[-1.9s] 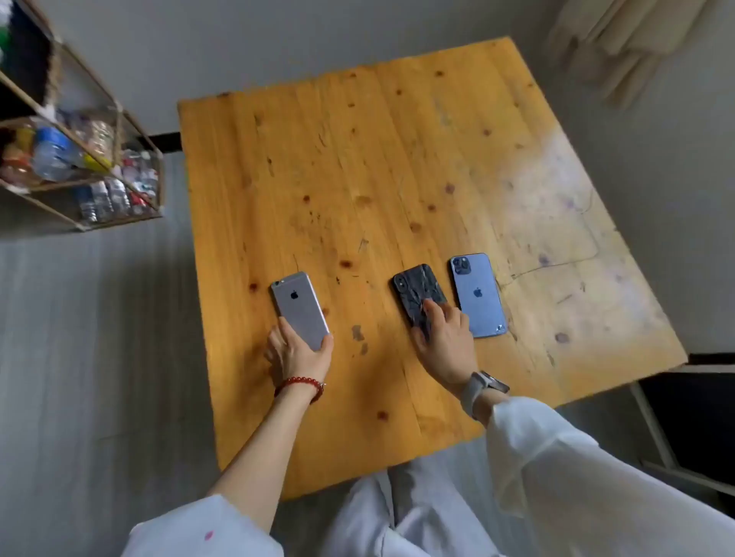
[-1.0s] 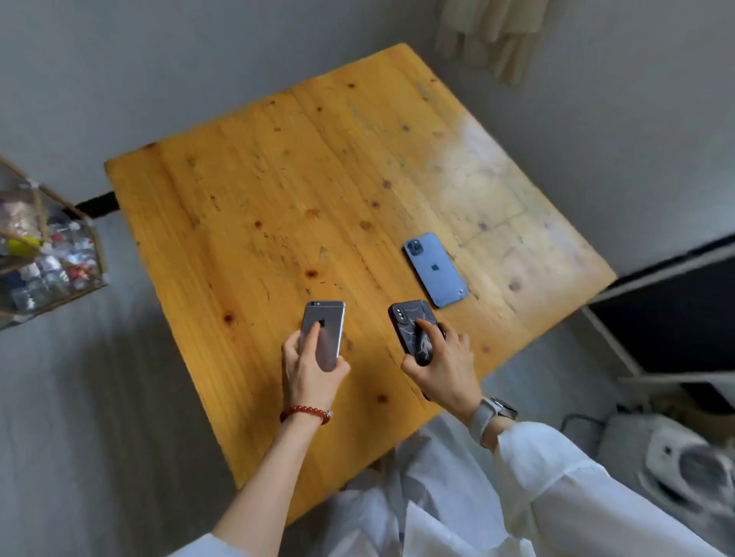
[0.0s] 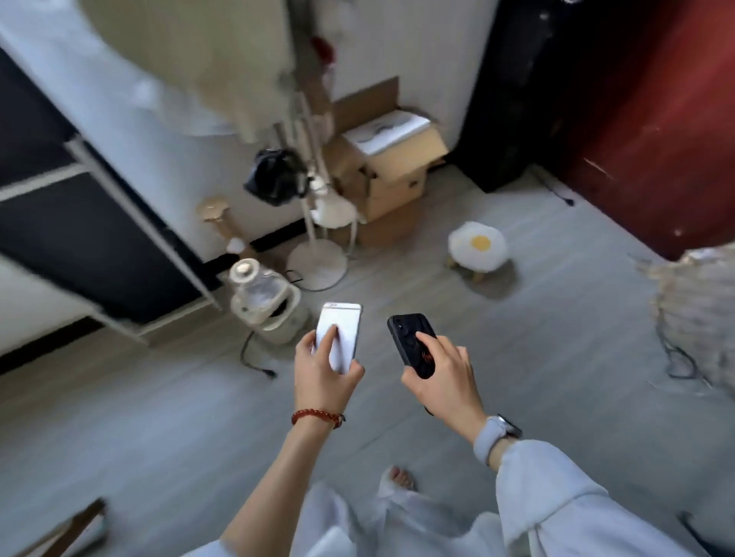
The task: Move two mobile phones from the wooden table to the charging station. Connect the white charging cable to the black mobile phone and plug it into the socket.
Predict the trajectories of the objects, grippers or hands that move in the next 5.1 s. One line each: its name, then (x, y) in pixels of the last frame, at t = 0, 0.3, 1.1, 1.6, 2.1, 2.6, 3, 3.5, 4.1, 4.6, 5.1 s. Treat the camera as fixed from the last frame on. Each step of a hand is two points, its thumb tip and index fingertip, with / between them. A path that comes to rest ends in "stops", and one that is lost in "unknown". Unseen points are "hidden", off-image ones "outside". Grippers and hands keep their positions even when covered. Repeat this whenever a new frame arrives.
silver phone: (338, 334) (495, 273) outside outside outside outside stops
black phone: (415, 343) (574, 317) outside outside outside stops
white charging cable: hidden hidden outside outside outside outside outside outside outside outside (725, 300)
left hand: (356, 363)/(333, 325) (504, 300)/(493, 266) outside outside outside outside outside outside outside outside outside
right hand: (407, 367)/(417, 332) (557, 329)/(577, 310) outside outside outside outside outside outside outside outside outside

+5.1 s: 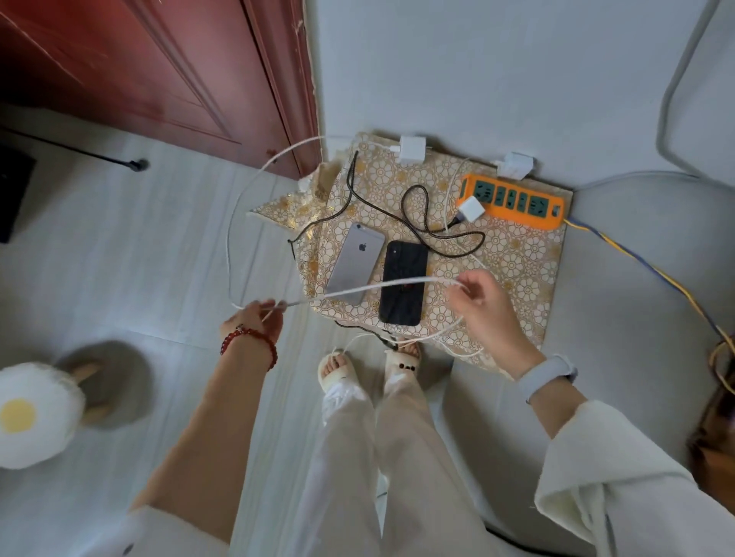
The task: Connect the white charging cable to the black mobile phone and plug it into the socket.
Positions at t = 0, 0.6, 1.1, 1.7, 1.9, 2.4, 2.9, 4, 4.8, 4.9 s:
black phone: (403, 283) (403, 283) (403, 283) (403, 283) (403, 283) (403, 283) (403, 283) (407, 274) (426, 267) (428, 268)
white charging cable: (333, 295) (327, 289) (277, 328) (361, 321) (309, 309) (385, 379) (397, 347) (422, 371) stops
left hand: (262, 301)/(272, 298) (350, 294)/(362, 312) (208, 333)/(225, 336) (333, 322)/(340, 338) (246, 324)/(265, 329) (371, 337)/(372, 316) (400, 356)/(410, 384) (429, 300)/(387, 263) (438, 258)/(403, 257) (439, 260)/(412, 263)
right hand: (447, 285)/(447, 285) (378, 335)/(383, 350) (448, 336)/(462, 353) (414, 337)/(421, 351) (439, 346)/(455, 361) (423, 344)/(414, 343) (456, 344)/(440, 339) (473, 317)/(466, 297) (453, 304)/(463, 327) (451, 304)/(462, 325)

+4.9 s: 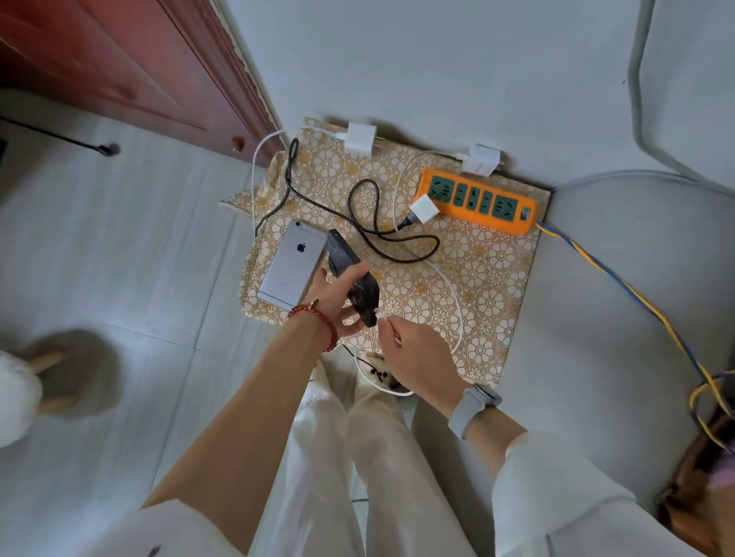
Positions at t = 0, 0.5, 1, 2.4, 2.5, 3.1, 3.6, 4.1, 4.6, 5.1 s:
white charging cable: (376, 386) (378, 387) (369, 392) (264, 174) (296, 168) (411, 237) (448, 268) (448, 273) (439, 273) (368, 292)
white charger adapter: (359, 138) (359, 138) (359, 138) (367, 165) (391, 183) (516, 200) (516, 197) (510, 204) (505, 206) (500, 205)
left hand: (371, 267)/(350, 268) (390, 282)/(376, 291) (398, 289)/(365, 296) (352, 288)/(319, 256) (333, 259)/(302, 224) (403, 245)/(404, 239) (447, 264)/(450, 256) (446, 268)/(447, 265) (436, 270)/(434, 269) (340, 298)/(338, 307)
right hand: (379, 319)/(389, 344) (383, 323)/(394, 348) (382, 334)/(392, 359) (368, 175)/(362, 139) (391, 198)/(381, 160) (510, 218)/(521, 177) (522, 217)/(517, 188) (517, 221)/(506, 190) (505, 212)/(498, 183) (528, 229)/(485, 203)

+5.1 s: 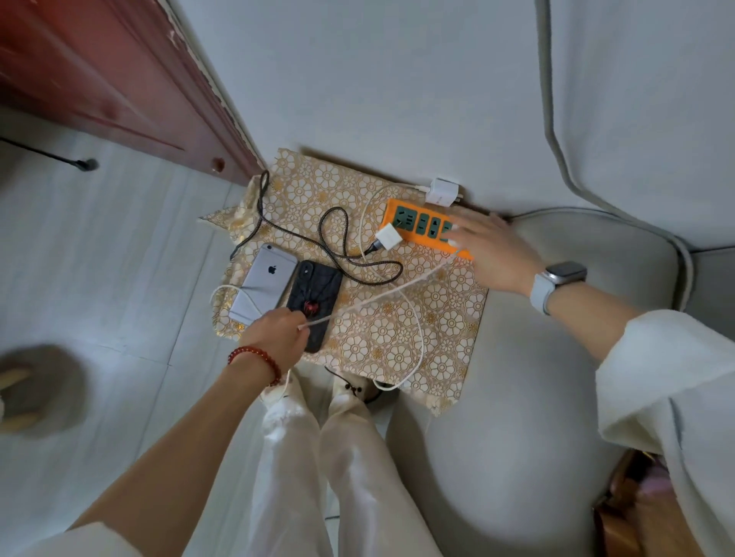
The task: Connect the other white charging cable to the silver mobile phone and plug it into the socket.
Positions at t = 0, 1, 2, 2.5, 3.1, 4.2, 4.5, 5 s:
white charging cable: (333, 315) (379, 366) stops
white charging cable: (419, 327) (363, 317) (246, 375) (252, 352) (216, 394) (323, 328) (322, 334) (326, 329)
left hand: (307, 321)/(305, 329) (367, 367)/(368, 337) (202, 320)/(205, 325) (186, 355)/(199, 370) (203, 447)/(205, 467) (279, 311)/(243, 274) (281, 310)/(249, 285) (281, 279)/(274, 287)
right hand: (479, 258)/(442, 234) (364, 299)/(357, 303) (256, 386)/(244, 386) (273, 329)/(259, 358) (192, 337)/(196, 360) (284, 347)/(281, 353) (277, 358)/(272, 357) (278, 331)/(277, 320)

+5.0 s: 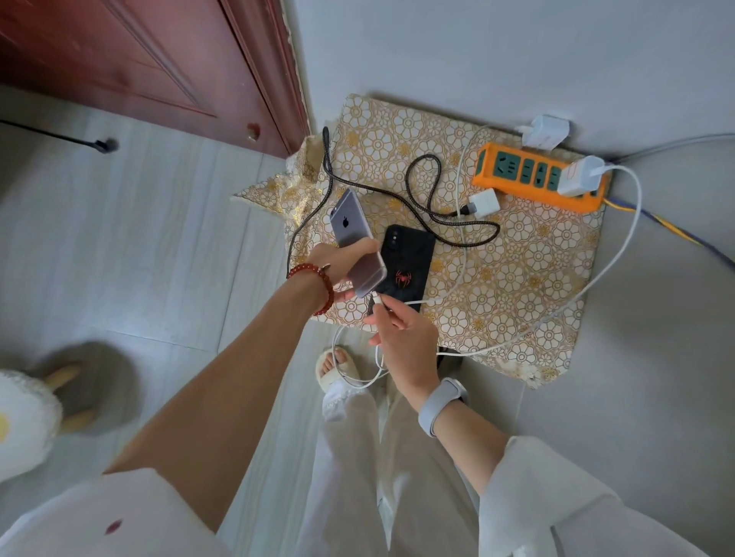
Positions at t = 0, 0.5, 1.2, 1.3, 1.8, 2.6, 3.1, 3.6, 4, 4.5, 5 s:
silver phone: (357, 241) (361, 237) (363, 235) (363, 235) (364, 234) (363, 232) (364, 232) (360, 237) (349, 260) (355, 262) (353, 272)
white charging cable: (434, 300) (450, 292) (458, 283) (458, 282) (458, 281) (459, 279) (460, 277) (460, 275) (456, 282) (452, 292) (460, 284)
left hand: (378, 247)/(364, 257) (382, 237)/(368, 249) (383, 235)/(369, 248) (384, 233)/(369, 246) (385, 229)/(371, 245) (383, 227)/(370, 243) (385, 225)/(371, 240) (382, 238)/(368, 251) (375, 283)/(327, 269) (373, 276)/(342, 250) (453, 214)/(432, 185)
right hand: (381, 306)/(375, 294) (390, 294)/(380, 292) (398, 289)/(389, 279) (397, 287)/(390, 278) (396, 287)/(387, 276) (400, 284)/(390, 275) (402, 278)/(393, 266) (395, 276)/(394, 286) (393, 300)/(382, 304) (549, 141)/(542, 116) (548, 138)/(542, 125)

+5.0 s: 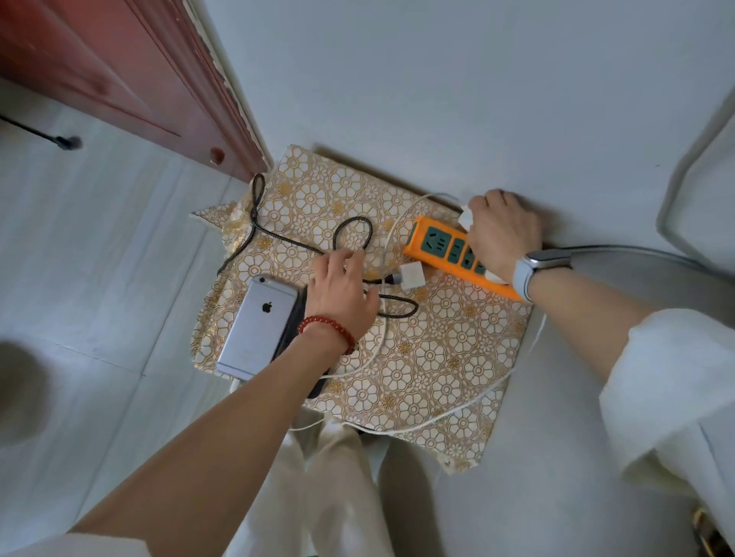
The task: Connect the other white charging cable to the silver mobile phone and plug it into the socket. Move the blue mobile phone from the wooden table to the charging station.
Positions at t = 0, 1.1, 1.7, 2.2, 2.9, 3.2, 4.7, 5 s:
white charging cable: (373, 356) (417, 266) (455, 306) (455, 306) hidden hidden hidden hidden
white charger adapter: (470, 217) (490, 252) (490, 255) (466, 412) hidden hidden hidden hidden
left hand: (372, 284)/(358, 249) (401, 265)/(408, 253) (414, 348)/(409, 282) outside unknown
right hand: (480, 221)/(477, 206) (471, 262)/(481, 229) (501, 288)/(493, 221) (93, 517)/(95, 474) unknown

